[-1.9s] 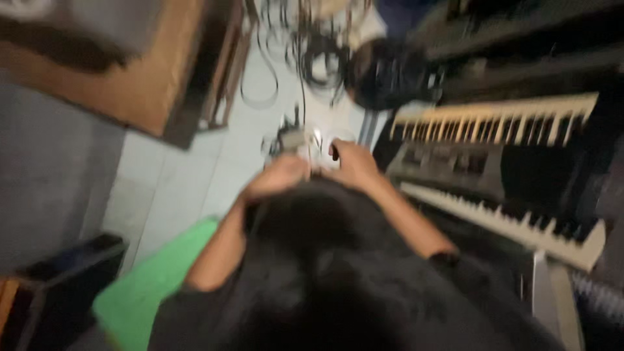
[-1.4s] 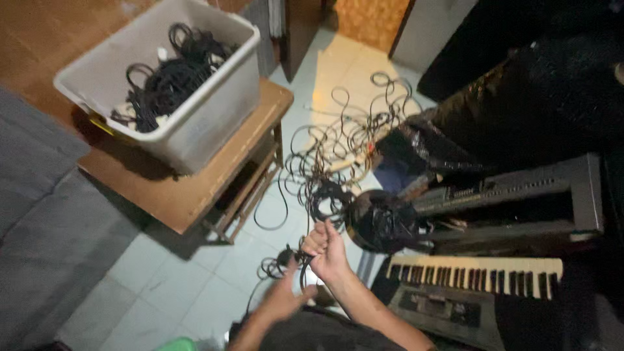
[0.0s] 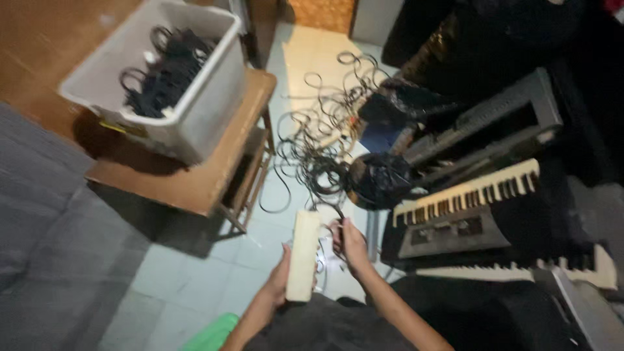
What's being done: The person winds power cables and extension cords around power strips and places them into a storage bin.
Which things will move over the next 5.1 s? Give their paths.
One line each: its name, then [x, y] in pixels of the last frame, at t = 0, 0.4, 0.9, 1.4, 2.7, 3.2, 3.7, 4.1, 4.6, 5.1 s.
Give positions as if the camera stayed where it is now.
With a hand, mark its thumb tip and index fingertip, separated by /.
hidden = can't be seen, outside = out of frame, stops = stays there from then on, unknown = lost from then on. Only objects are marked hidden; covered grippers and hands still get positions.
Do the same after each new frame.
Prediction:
white power strip with black cord: [303, 255] [323, 217] [344, 285] [274, 245] [249, 223] [268, 217] [301, 253] [296, 261] [308, 247] [315, 259]
left hand: [284, 244]/[315, 254] [327, 211]/[320, 209] [337, 286]/[337, 286] [280, 241]/[261, 257] [251, 227]/[234, 227] [263, 216]/[266, 225] [295, 267]/[302, 244] [301, 276]/[296, 256] [326, 261]/[298, 244] [315, 287]/[309, 255]
right hand: [347, 221]/[333, 232] [329, 273]/[329, 259] [365, 235]/[360, 231] [331, 287]/[320, 273] [311, 244]/[297, 230] [307, 257]/[307, 250] [326, 217]/[320, 204] [319, 228]/[307, 217] [326, 231]/[307, 218] [324, 215]/[312, 209]

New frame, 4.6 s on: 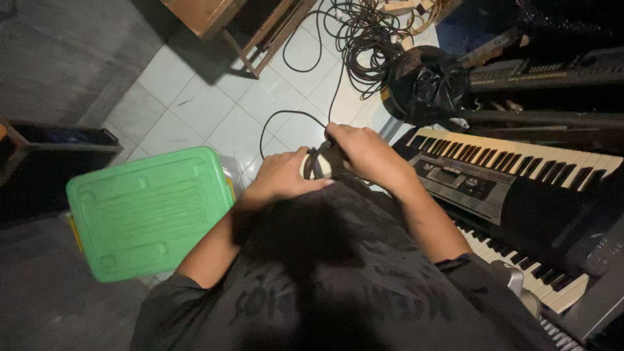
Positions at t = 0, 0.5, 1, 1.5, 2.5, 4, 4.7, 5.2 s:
white power strip with black cord: [317, 166] [318, 179] [286, 106] [297, 201] [272, 191] [179, 62] [263, 62] [320, 140]
left hand: [329, 187]/[308, 156] [309, 207]/[315, 173] [293, 148]/[261, 89] [276, 220]/[292, 189] [277, 203]/[272, 182] [175, 85]/[178, 70] [256, 83]/[259, 79] [301, 153]/[328, 151]
right hand: [344, 159]/[332, 138] [348, 140]/[339, 127] [310, 172]/[313, 168] [358, 147]/[350, 137] [299, 203]/[296, 196] [234, 154]/[232, 137] [284, 153]/[286, 148] [356, 96]/[346, 87]

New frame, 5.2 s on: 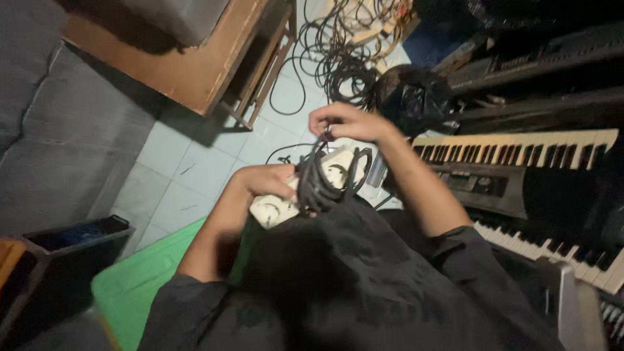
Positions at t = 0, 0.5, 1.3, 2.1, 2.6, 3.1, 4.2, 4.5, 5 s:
white power strip with black cord: [310, 185] [306, 191] [305, 168] [318, 223] [269, 189] [295, 213] [236, 155] [283, 205] [282, 174]
left hand: [296, 202]/[319, 192] [300, 201]/[312, 185] [317, 193]/[283, 176] [316, 242]/[315, 219] [275, 217]/[266, 197] [277, 245]/[291, 222] [239, 171]/[253, 177] [277, 212]/[282, 214] [262, 200]/[276, 188]
right hand: [330, 140]/[320, 135] [385, 151]/[325, 151] [331, 145]/[322, 152] [342, 199]/[332, 186] [324, 235]/[313, 224] [308, 200]/[301, 193] [307, 223]/[297, 209] [314, 206]/[296, 184] [292, 189]/[297, 188]

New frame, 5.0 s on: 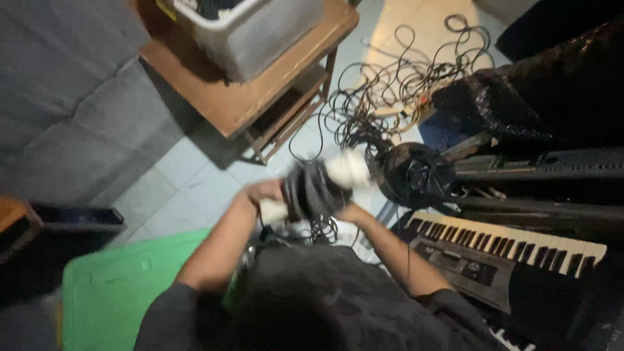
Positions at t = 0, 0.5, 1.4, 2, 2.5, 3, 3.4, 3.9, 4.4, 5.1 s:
white power strip with black cord: [314, 188] [327, 218] [338, 217] [327, 207] [302, 187] [270, 201] [248, 149] [254, 142] [297, 152] [286, 142]
left hand: [293, 205]/[307, 199] [311, 221]/[301, 218] [311, 233]/[312, 236] [301, 218]/[307, 203] [292, 205]/[286, 193] [241, 205]/[251, 210] [215, 164]/[234, 172] [245, 160]/[249, 154] [257, 155]/[275, 155] [289, 158]/[274, 155]
right hand: [316, 206]/[320, 206] [365, 162]/[358, 150] [346, 173]/[352, 163] [373, 190]/[362, 168] [341, 240]/[331, 221] [289, 172]/[286, 167] [247, 187]/[248, 186] [286, 180]/[291, 171] [315, 144]/[313, 139] [321, 179]/[307, 168]

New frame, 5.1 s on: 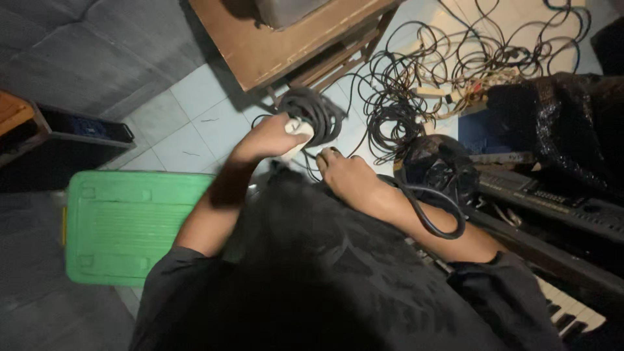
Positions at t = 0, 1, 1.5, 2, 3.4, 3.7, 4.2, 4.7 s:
white power strip with black cord: [307, 121] [261, 186] [249, 142] [301, 132] [302, 155] [295, 116] [295, 147] [282, 130]
left hand: [306, 138]/[292, 129] [210, 215]/[235, 214] [233, 148]/[251, 159] [257, 124]/[280, 133] [273, 157]/[281, 143] [265, 138]/[274, 130] [260, 157]/[275, 151] [261, 149]/[271, 144]
right hand: [334, 172]/[323, 156] [291, 203]/[260, 220] [265, 218]/[261, 216] [334, 162]/[330, 167] unknown

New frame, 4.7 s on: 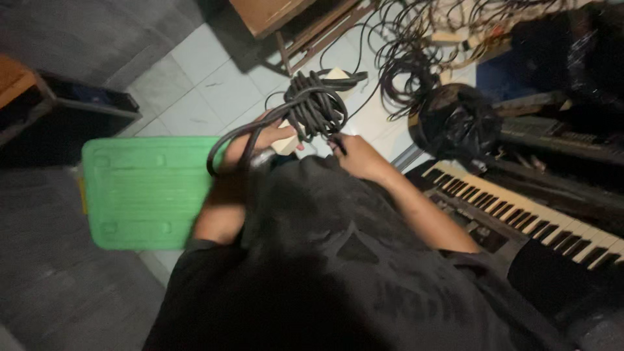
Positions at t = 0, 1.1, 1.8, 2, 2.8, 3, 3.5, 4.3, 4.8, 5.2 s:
white power strip with black cord: [312, 107] [315, 117] [278, 51] [271, 76] [224, 66] [231, 89] [261, 30] [278, 49] [290, 24] [294, 83]
left hand: [294, 129]/[302, 122] [299, 146]/[291, 126] [262, 89]/[273, 72] [248, 105]/[254, 96] [196, 86]/[208, 81] [187, 95]/[210, 89] [239, 64]/[247, 58] [250, 78]/[261, 77] [261, 57]/[274, 55] [243, 89]/[268, 83]
right hand: [329, 148]/[327, 141] [346, 155]/[347, 147] [297, 134]/[300, 116] [304, 106]/[305, 100] [268, 68]/[263, 56] [289, 15]/[290, 5] [275, 97]/[279, 92] [319, 65]/[311, 53] [305, 107]/[304, 96] [302, 17]/[307, 11]

